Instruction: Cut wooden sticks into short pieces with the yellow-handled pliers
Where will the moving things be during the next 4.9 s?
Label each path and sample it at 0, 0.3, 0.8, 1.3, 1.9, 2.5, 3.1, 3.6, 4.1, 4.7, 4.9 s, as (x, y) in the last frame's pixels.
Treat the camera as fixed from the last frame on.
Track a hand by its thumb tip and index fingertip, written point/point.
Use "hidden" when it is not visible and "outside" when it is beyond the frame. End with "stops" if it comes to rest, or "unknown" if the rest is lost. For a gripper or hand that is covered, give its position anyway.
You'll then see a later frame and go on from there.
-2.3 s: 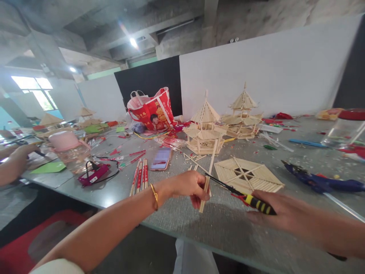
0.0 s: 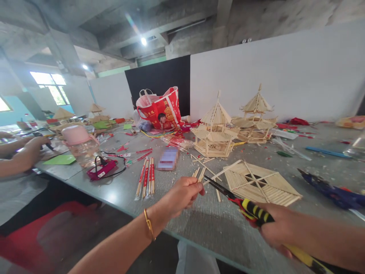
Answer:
yellow-handled pliers: (249, 207) (245, 208) (242, 210) (237, 207) (233, 205) (238, 205) (255, 216) (262, 181) (253, 186) (249, 166) (261, 161)
long and short wooden stick pair: (217, 175) (216, 177) (214, 175) (211, 177) (205, 175) (210, 173) hidden hidden hidden hidden hidden
pair of short wooden sticks: hidden hidden hidden hidden hidden hidden hidden hidden hidden (199, 158) (212, 175)
left hand: (202, 185)/(201, 195) (203, 186)/(203, 195) (202, 188)/(199, 195) (198, 184)/(196, 195) (196, 185)/(196, 195) (202, 185)/(198, 192) (191, 167)/(189, 174) (208, 181)/(203, 188) (198, 158)/(192, 163) (209, 164)/(202, 166) (226, 179)/(218, 180)
right hand: (262, 241)/(256, 231) (258, 236)/(251, 230) (249, 240)/(244, 232) (248, 236)/(243, 230) (246, 229)/(237, 220) (252, 233)/(241, 225) (261, 251)/(257, 247) (253, 195)/(247, 193) (244, 200)/(241, 197) (233, 174)/(235, 172) (243, 167)/(243, 166)

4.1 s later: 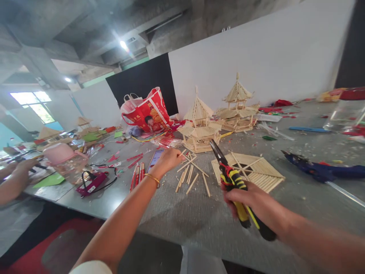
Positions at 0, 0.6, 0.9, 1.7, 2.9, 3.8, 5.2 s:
yellow-handled pliers: (233, 179) (228, 159) (237, 153) (242, 157) (214, 170) (212, 175) (228, 162)
pair of short wooden sticks: hidden (183, 159) (195, 174) (216, 194) (175, 159) (176, 162) (196, 170)
left hand: (184, 157)/(179, 163) (193, 162)/(188, 165) (208, 176)/(202, 178) (233, 188)/(228, 197) (176, 156)/(177, 155) (175, 159)/(177, 158) (205, 178)/(202, 180)
right hand: (225, 194)/(224, 192) (214, 170)/(217, 167) (221, 162)/(224, 160) (224, 168)/(228, 163) (218, 181)/(214, 168) (218, 187)/(212, 172) (224, 173)/(221, 169)

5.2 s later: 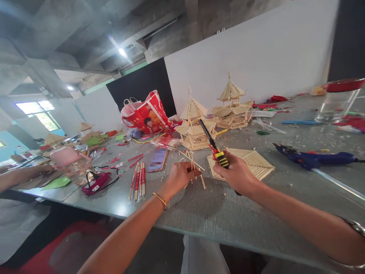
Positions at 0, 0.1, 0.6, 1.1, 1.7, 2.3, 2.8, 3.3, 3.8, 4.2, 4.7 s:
yellow-handled pliers: (219, 155) (219, 156) (218, 157) (215, 163) (219, 156) (219, 157) (221, 155) (219, 157) (219, 156) (222, 154) (223, 153)
pair of short wooden sticks: (192, 165) (192, 166) (194, 166) (198, 166) (193, 166) (195, 166) (195, 166) (191, 161) (198, 154) (191, 161) (193, 165)
left hand: (200, 172)/(197, 175) (200, 172)/(197, 175) (205, 170)/(201, 171) (208, 164)/(206, 167) (200, 172)/(198, 172) (201, 171)/(199, 174) (200, 171)/(198, 173) (202, 166)/(196, 164) (211, 160)/(207, 161) (199, 165)/(196, 165) (199, 172)/(199, 173)
right hand: (215, 166)/(213, 162) (215, 166)/(213, 163) (208, 170)/(210, 165) (205, 180)/(211, 176) (206, 170)/(211, 163) (208, 171)/(210, 164) (210, 168)/(212, 161) (207, 170)/(211, 164) (205, 174)/(211, 169) (206, 168)/(212, 162) (207, 166)/(213, 161)

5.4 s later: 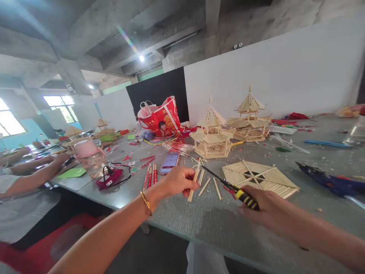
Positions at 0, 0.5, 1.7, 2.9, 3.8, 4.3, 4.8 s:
yellow-handled pliers: (241, 196) (236, 198) (244, 194) (240, 192) (271, 161) (269, 166) (270, 169)
pair of short wooden sticks: (194, 181) (196, 185) (203, 171) hidden hidden hidden hidden
left hand: (200, 189)/(195, 187) (199, 192)/(195, 192) (200, 175)/(196, 182) (201, 176)/(200, 184) (204, 162)/(199, 167) (210, 166)/(205, 166) (206, 158)/(205, 161)
right hand: (240, 205)/(241, 203) (234, 209)/(234, 206) (248, 212)/(247, 209) (251, 216)/(251, 213) (258, 171)/(256, 165) (258, 177)/(254, 172) (257, 181)/(255, 175)

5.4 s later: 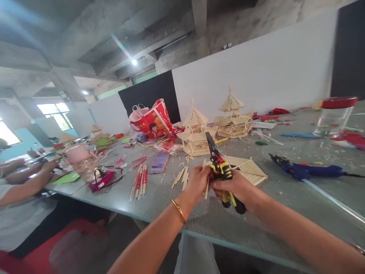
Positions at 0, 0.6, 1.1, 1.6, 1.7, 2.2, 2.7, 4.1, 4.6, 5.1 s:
yellow-handled pliers: (222, 170) (221, 168) (235, 158) (236, 157) (236, 158) (235, 158) (235, 159) (228, 162) (225, 166) (225, 165)
bunch of wooden sticks: (206, 179) (200, 156) (186, 166) (192, 163) (192, 164) (194, 164) (195, 162) (196, 155) (205, 155) (194, 148)
left hand: (213, 167)/(214, 177) (206, 162)/(213, 170) (197, 176)/(194, 176) (199, 169)/(196, 172) (200, 170)/(197, 173) (200, 174)/(198, 175) (201, 173)/(199, 174) (209, 166)/(205, 166) (217, 169)/(215, 167) (206, 165)/(203, 166)
right hand: (209, 183)/(215, 185) (206, 182)/(214, 180) (219, 167)/(223, 168) (222, 166)/(225, 165) (222, 167)/(225, 165) (221, 169)/(224, 166) (222, 170)/(225, 166) (213, 174)/(219, 171) (210, 179)/(218, 178) (210, 175)/(217, 170)

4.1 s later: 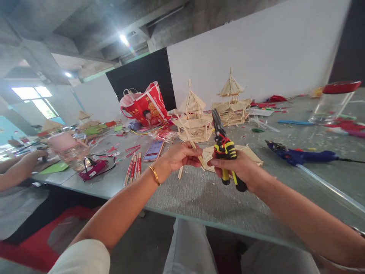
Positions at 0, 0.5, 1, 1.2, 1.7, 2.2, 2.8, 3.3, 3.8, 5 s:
yellow-handled pliers: (225, 149) (222, 153) (222, 152) (229, 148) (228, 149) (222, 155) (210, 182) (207, 182) (210, 187) (214, 192)
bunch of wooden sticks: (192, 143) (201, 142) (189, 135) (186, 147) (189, 149) (184, 150) (177, 160) (173, 166) (173, 173) (178, 173)
left hand: (205, 154)/(201, 154) (213, 156)/(211, 155) (202, 153)/(198, 154) (191, 157)/(190, 158) (192, 160)/(192, 164) (191, 163)/(187, 164) (179, 178)/(175, 177) (174, 183)/(171, 182) (173, 189)/(171, 187) (175, 189)/(172, 186)
right hand: (209, 162)/(215, 159) (206, 167)/(214, 167) (206, 163)/(213, 158) (210, 159)/(217, 154) (210, 161)/(218, 156) (211, 163)/(214, 163) (209, 192)/(210, 194) (204, 192)/(202, 191) (217, 203)/(214, 202) (219, 207)/(214, 204)

